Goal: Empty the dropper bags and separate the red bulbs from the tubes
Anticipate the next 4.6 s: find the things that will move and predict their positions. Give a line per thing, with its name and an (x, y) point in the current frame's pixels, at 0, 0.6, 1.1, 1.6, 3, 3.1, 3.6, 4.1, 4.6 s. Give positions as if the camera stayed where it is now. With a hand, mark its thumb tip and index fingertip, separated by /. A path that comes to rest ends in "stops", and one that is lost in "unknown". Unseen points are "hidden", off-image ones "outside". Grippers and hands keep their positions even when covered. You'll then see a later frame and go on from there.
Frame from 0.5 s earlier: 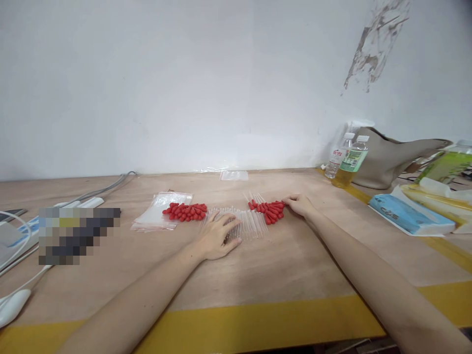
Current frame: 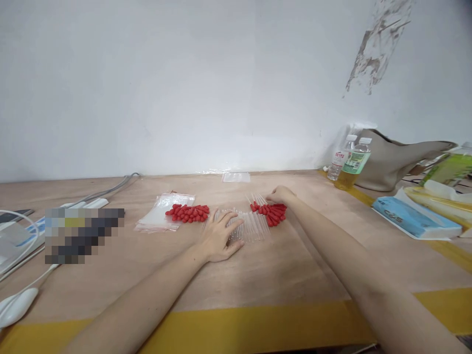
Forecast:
red dropper bulb: hidden (265, 194) (257, 234) (256, 238) (295, 196) (291, 197) (285, 204) hidden hidden
clear dropper tube: hidden (263, 180) (250, 232) (249, 238) (244, 211) (245, 213) hidden hidden hidden
left hand: (242, 242)/(245, 222) (243, 241)/(245, 221) (246, 233)/(250, 230) (247, 238)/(245, 241) (239, 218)/(246, 215) (241, 221)/(248, 221) (255, 240)/(255, 225) (251, 238)/(253, 224) (247, 232)/(248, 217)
right hand: (266, 199)/(272, 199) (262, 183)/(264, 192) (254, 236)/(253, 233) (258, 240)/(257, 238) (294, 198)/(292, 194) (292, 199)/(291, 195) (288, 199)/(285, 201) (272, 199)/(273, 201) (260, 200)/(264, 203)

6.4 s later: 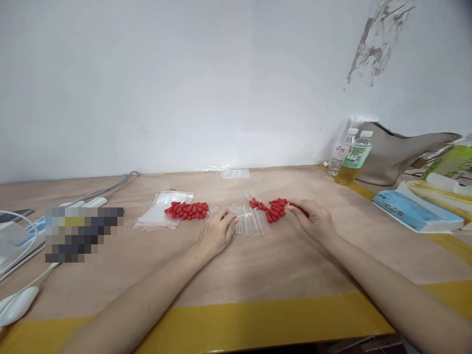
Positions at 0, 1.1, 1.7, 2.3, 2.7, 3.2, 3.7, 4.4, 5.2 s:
red dropper bulb: (299, 208) (284, 198) hidden hidden hidden hidden hidden hidden hidden
red dropper bulb: hidden hidden hidden hidden (263, 203) (262, 202) (249, 237) (252, 240) (297, 193)
clear dropper tube: hidden hidden hidden hidden (258, 195) (254, 196) (243, 236) (243, 239) (209, 214)
left hand: (237, 221)/(238, 221) (261, 239)/(258, 219) (258, 237)/(259, 221) (253, 227)/(250, 211) (250, 224)/(249, 211) (243, 219)/(243, 201) (239, 236)/(242, 237) (230, 236)/(233, 237) (218, 223)/(215, 213)
right hand: (289, 209)/(285, 204) (283, 191)/(283, 197) (263, 197)/(268, 201) (259, 199)/(264, 198) (263, 207)/(267, 202) (258, 202)/(258, 202) (250, 237)/(250, 238) (257, 238)/(255, 239) (294, 196)/(296, 192)

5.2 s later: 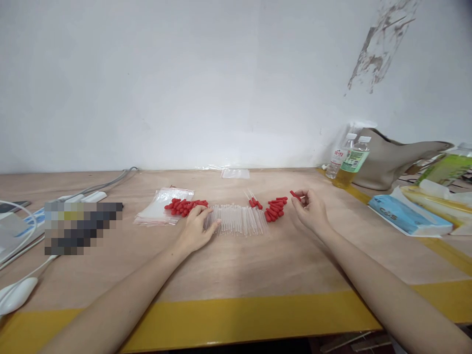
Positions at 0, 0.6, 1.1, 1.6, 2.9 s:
red dropper bulb: (296, 195) (281, 195) (283, 199) hidden hidden
clear dropper with red bulb: hidden hidden hidden (258, 200) (244, 232)
left hand: (218, 221)/(215, 211) (228, 225)/(228, 210) (220, 216)/(226, 209) (217, 215)/(222, 211) (237, 232)/(243, 228)
right hand: (293, 198)/(295, 193) (285, 197)/(286, 197) (293, 192)/(292, 193) (257, 202)/(262, 206) (245, 235)/(244, 234)

